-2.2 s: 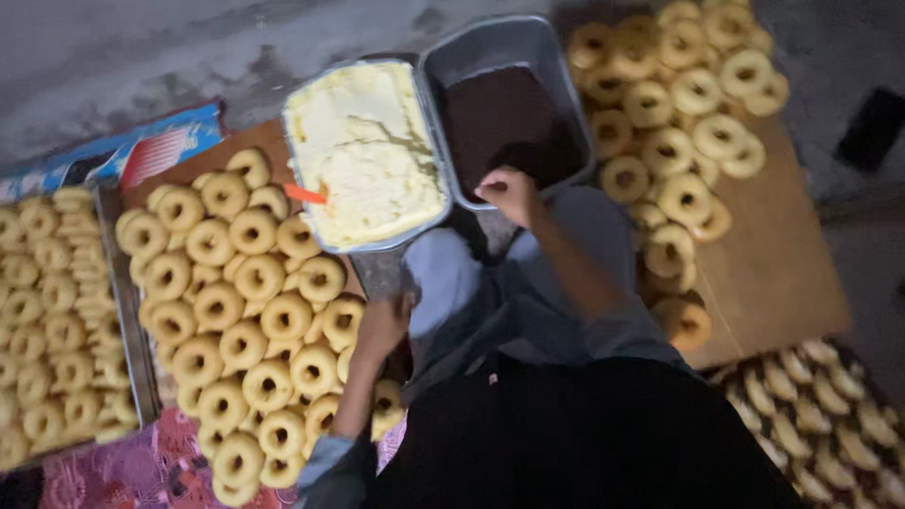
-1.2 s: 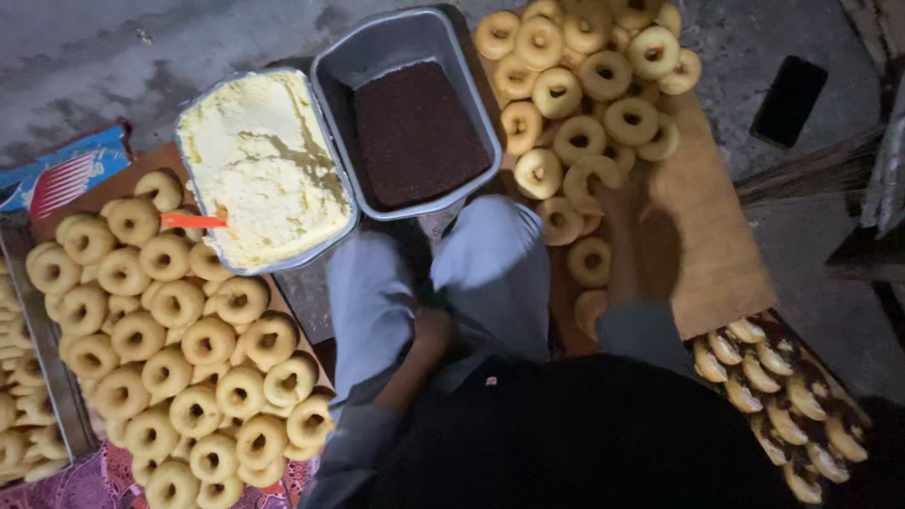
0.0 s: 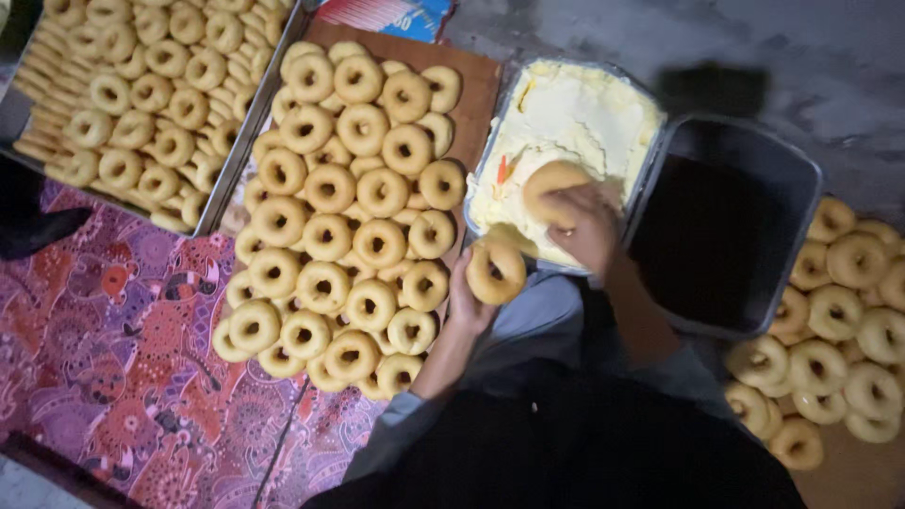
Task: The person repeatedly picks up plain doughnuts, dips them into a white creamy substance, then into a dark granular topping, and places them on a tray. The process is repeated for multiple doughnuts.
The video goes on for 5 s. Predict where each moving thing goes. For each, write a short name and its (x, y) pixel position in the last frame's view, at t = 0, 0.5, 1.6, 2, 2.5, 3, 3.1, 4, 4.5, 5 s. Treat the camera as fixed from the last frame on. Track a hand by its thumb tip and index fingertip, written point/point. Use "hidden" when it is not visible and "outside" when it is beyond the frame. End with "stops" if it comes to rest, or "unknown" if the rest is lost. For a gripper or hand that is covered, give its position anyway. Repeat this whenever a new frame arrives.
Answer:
ring doughnut: (557, 192) (521, 242) (558, 257) (589, 331) (583, 338) (662, 293) (681, 297) (712, 391) (719, 353) (683, 353)
ring doughnut: (496, 270) (499, 267) (511, 288) (565, 327) (555, 304) (556, 329) (545, 326) (560, 335) (557, 320) (570, 320)
left hand: (465, 250)/(490, 243) (478, 250)/(505, 239) (480, 251)/(516, 250) (544, 296)/(563, 279) (518, 282)/(557, 259) (512, 281)/(550, 283) (500, 279)/(541, 283) (498, 278)/(558, 271) (491, 267)/(555, 266) (518, 279)/(558, 283)
right hand: (559, 216)/(554, 192) (541, 262)/(530, 243) (546, 290)/(541, 264) (599, 334)/(609, 305) (558, 342)/(576, 314) (660, 274)/(668, 253) (725, 281)/(690, 252) (635, 427)/(721, 360) (769, 356)/(728, 306) (724, 346)/(692, 310)

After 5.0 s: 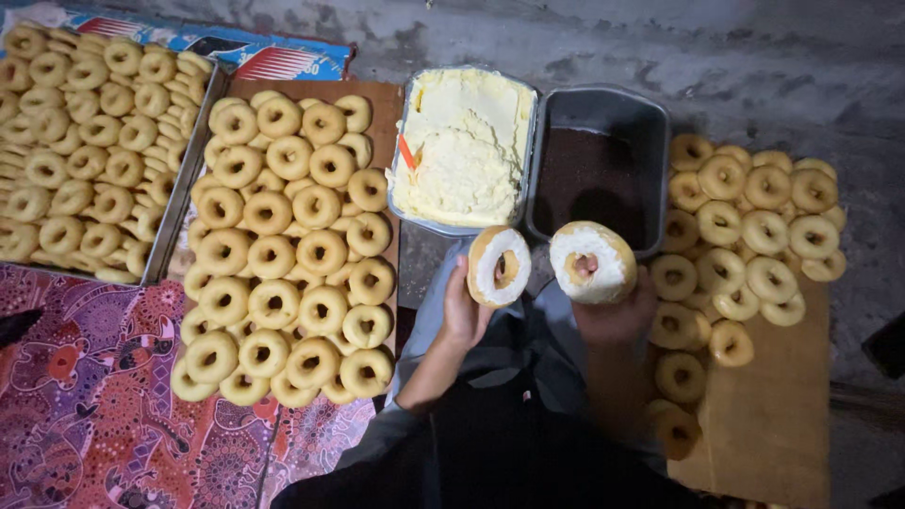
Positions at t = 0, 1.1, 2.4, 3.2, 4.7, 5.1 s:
ring doughnut: (593, 263) (588, 203) (784, 492) (783, 477) stops
ring doughnut: (499, 266) (485, 288) (653, 277) (563, 305) (719, 356) (788, 440)
left hand: (457, 257)/(493, 253) (447, 288)/(474, 287) (592, 232)/(618, 257) (529, 280)/(539, 280) (450, 234)/(481, 240) (436, 222)/(468, 231)
right hand: (641, 268)/(607, 245) (577, 214)/(584, 193) outside (590, 293)/(561, 286) (721, 381)/(719, 363) (798, 463)/(803, 466)

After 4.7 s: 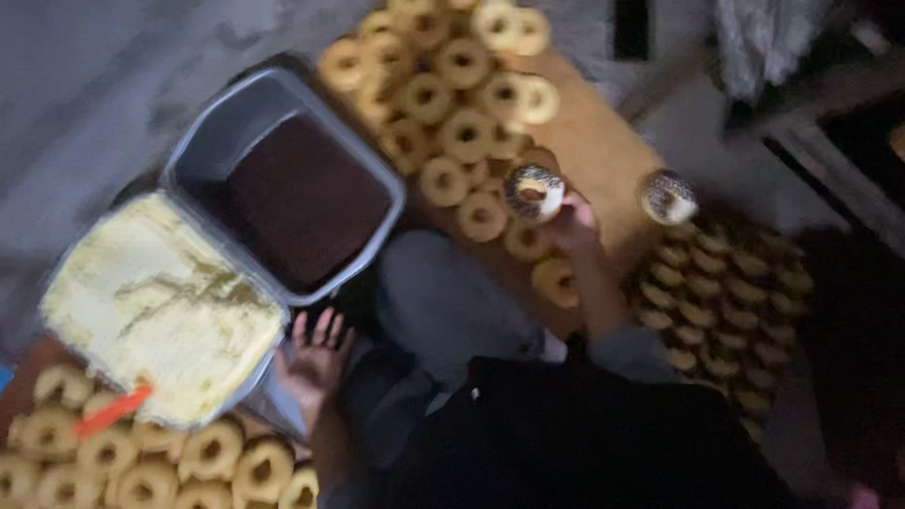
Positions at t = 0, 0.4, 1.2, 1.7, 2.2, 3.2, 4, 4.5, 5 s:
ring doughnut: (534, 192) (642, 170) (651, 179) (653, 177) (646, 172) stops
golden ring doughnut: (559, 281) (559, 281) (559, 281) (559, 281) (549, 291) (215, 490) (223, 499) (266, 444) (228, 487)
ring doughnut: hidden hidden hidden hidden hidden (262, 425) (269, 427) (286, 414) (283, 414)
left hand: (269, 349)/(301, 314) (246, 357)/(282, 322) (250, 362)/(280, 325) (253, 360)/(286, 324) (300, 353)/(335, 313) (243, 491)/(233, 414) outside/(277, 416) (266, 473)/(263, 405) (268, 444)/(280, 400)
right hand: (562, 192)/(548, 180) (667, 167)/(672, 163) (644, 212)/(677, 160) (643, 215)/(680, 160) (552, 284)/(549, 260) (313, 413)/(288, 379) (324, 437)/(299, 377) (358, 393)/(330, 359) (313, 428)/(281, 409)

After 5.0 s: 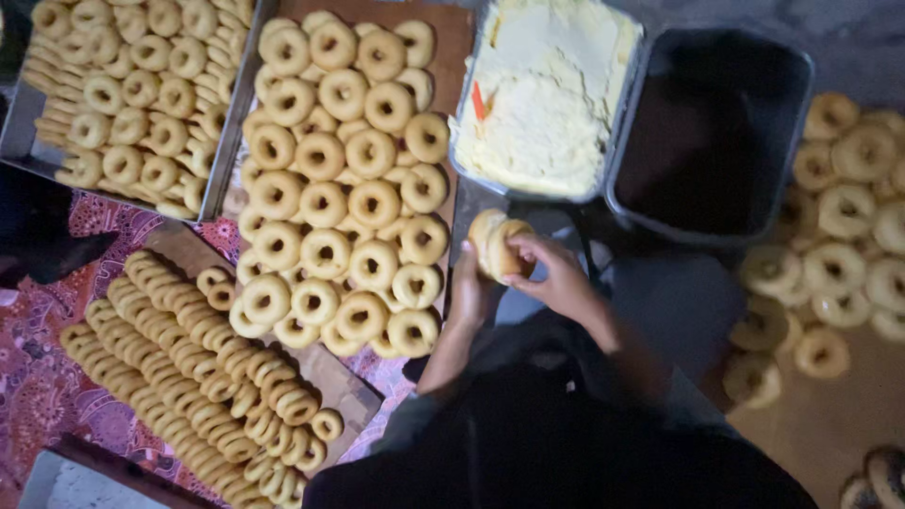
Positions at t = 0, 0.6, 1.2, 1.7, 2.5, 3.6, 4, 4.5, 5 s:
golden ring doughnut: (509, 250) (488, 219) (556, 202) (588, 254) (588, 242) (573, 280) (594, 266) (607, 232) (687, 185)
ring doughnut: (486, 240) (475, 235) (513, 246) (561, 249) (551, 249) (547, 224) (546, 234) (509, 237) (504, 249)
left hand: (462, 243)/(491, 231) (451, 224)/(483, 207) (479, 235)/(514, 222) (556, 254)/(559, 233) (531, 225)/(565, 217) (510, 226)/(546, 212) (516, 238)/(545, 226) (481, 234)/(505, 222) (473, 241)/(502, 231)
right hand: (506, 278)/(512, 241) (509, 236)/(492, 209) (549, 234)/(545, 193) (598, 282)/(602, 261) (592, 270)/(600, 245) (574, 324)/(572, 282) (591, 302)/(599, 269) (603, 251)/(609, 212) (672, 198)/(680, 181)

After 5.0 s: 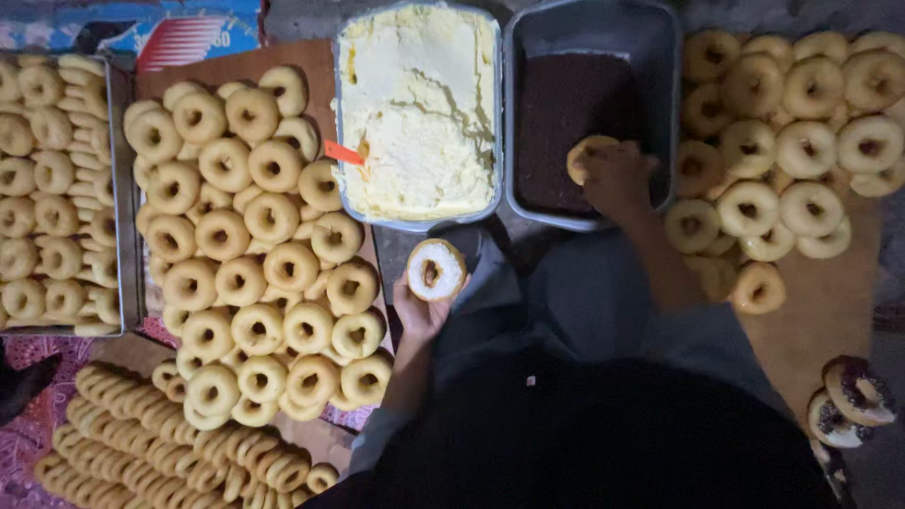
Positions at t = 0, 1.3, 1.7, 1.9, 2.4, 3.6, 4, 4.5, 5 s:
golden ring doughnut: (593, 160) (863, 348) stops
ring doughnut: (436, 270) (524, 297) (554, 264) (566, 222) (604, 153) (587, 155) (654, 213) (849, 322) (822, 319)
left hand: (402, 271)/(429, 253) (511, 279)/(539, 276) (516, 250)/(538, 245) (468, 234)/(498, 229) (458, 231)/(483, 221) (457, 226)/(482, 216) (439, 231)/(461, 222) (423, 218)/(447, 208) (424, 212)/(447, 206)
right hand: (585, 174)/(589, 154) (798, 345)/(798, 334) (586, 253)/(564, 241) (602, 211)/(577, 203) (579, 152)/(583, 139) (570, 147)/(573, 140) (708, 201)/(687, 189) (892, 338)/(889, 322) (849, 343)/(880, 343)

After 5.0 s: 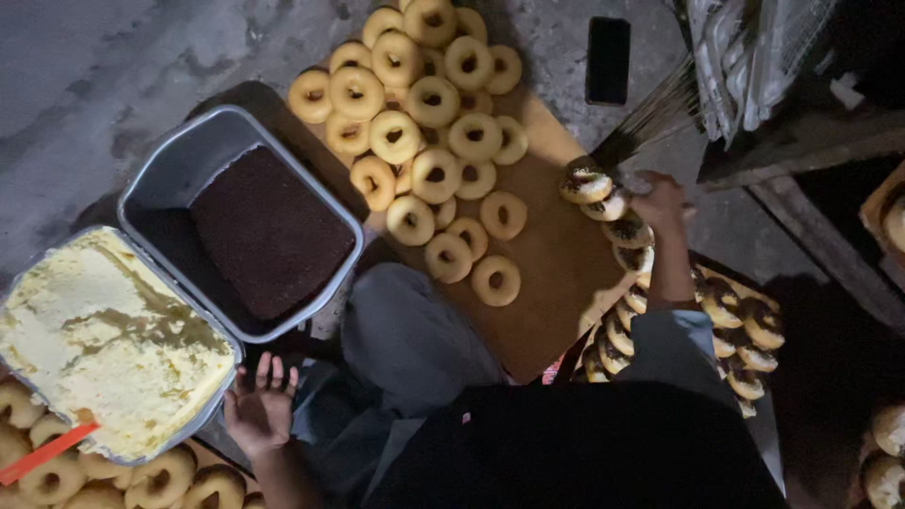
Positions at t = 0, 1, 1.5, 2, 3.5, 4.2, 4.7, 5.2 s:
plain ring doughnut: (506, 140) (506, 140) (506, 140) (508, 128) (196, 371) (387, 251) (255, 356) (121, 363)
plain ring doughnut: hidden hidden hidden hidden (164, 469) (226, 389) (201, 456) (223, 434)
left hand: (219, 390)/(237, 365) (212, 395)/(241, 372) (219, 390)/(242, 366) (222, 396)/(246, 371) (196, 429)/(177, 443) (257, 359)/(234, 362) (188, 460)/(193, 430) (214, 448)/(211, 420)
right hand: (610, 187)/(631, 165) (574, 204)/(610, 149) (540, 171)/(588, 124) (507, 126)/(540, 114) (253, 337)/(227, 311) (418, 230)/(411, 197) (310, 323)/(281, 294) (187, 352)/(157, 350)

